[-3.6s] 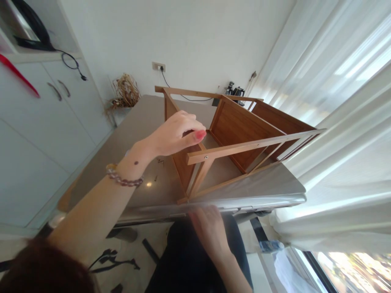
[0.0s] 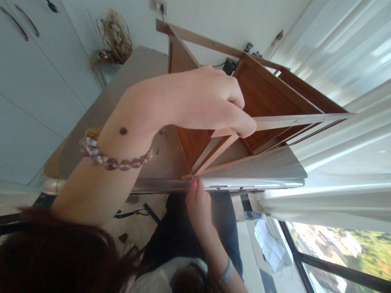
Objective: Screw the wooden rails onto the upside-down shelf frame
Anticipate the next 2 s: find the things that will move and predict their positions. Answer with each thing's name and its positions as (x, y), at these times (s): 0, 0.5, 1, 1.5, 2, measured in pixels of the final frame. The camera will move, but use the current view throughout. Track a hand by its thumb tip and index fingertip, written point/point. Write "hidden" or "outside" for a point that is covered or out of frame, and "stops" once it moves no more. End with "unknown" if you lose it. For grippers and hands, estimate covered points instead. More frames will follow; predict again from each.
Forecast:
small metal screw: (194, 178) (191, 178) (193, 179) (201, 187) (210, 200)
right hand: (193, 181)/(190, 189) (192, 183)/(203, 194) (199, 179)/(192, 189) (204, 189)/(199, 191) (213, 214)/(210, 208)

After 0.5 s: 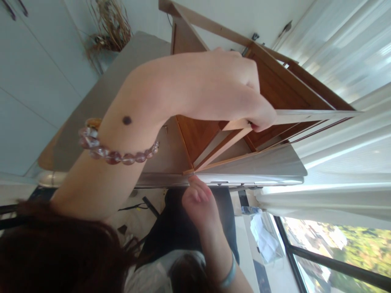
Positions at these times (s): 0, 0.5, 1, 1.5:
small metal screw: (194, 173) (196, 175) (203, 183) (212, 196)
right hand: (195, 179)/(206, 190) (202, 175)/(194, 184) (207, 185)/(202, 187) (215, 210)/(212, 204)

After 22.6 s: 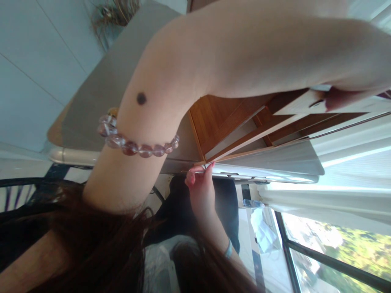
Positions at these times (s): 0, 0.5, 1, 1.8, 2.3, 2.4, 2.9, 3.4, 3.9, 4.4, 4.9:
left hand: outside/(280, 63) (337, 89)/(273, 100) (344, 96)/(276, 101) (352, 86)/(272, 85) (361, 77)/(269, 95) (356, 82)/(270, 92) (355, 89)/(275, 87) (352, 89)/(277, 81) (350, 90)/(280, 86) (349, 89)/(280, 81) (349, 86)/(280, 77)
right hand: (213, 162)/(194, 175) (209, 168)/(203, 165) (205, 173)/(202, 172) (206, 171)/(209, 172) (201, 176)/(199, 169) (204, 177)/(199, 168) (200, 176)/(196, 169) (199, 177)/(195, 173) (208, 177)/(195, 171) (206, 175)/(194, 173) (205, 173)/(204, 173)

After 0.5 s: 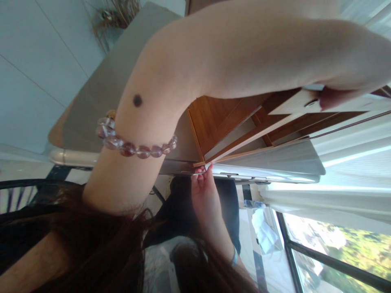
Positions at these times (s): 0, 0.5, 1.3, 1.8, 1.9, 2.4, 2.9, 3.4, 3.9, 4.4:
left hand: (332, 88)/(270, 100) (338, 95)/(272, 101) (347, 85)/(268, 85) (355, 76)/(265, 95) (351, 81)/(265, 92) (349, 87)/(270, 87) (347, 88)/(272, 81) (344, 89)/(275, 86) (343, 88)/(276, 80) (343, 85)/(275, 77)
right hand: (209, 168)/(203, 165) (205, 173)/(201, 172) (206, 171)/(209, 172) (201, 176)/(199, 170) (204, 178)/(198, 169) (200, 177)/(195, 169) (199, 177)/(195, 174) (207, 177)/(194, 171) (206, 175)/(193, 173) (204, 174)/(203, 173)

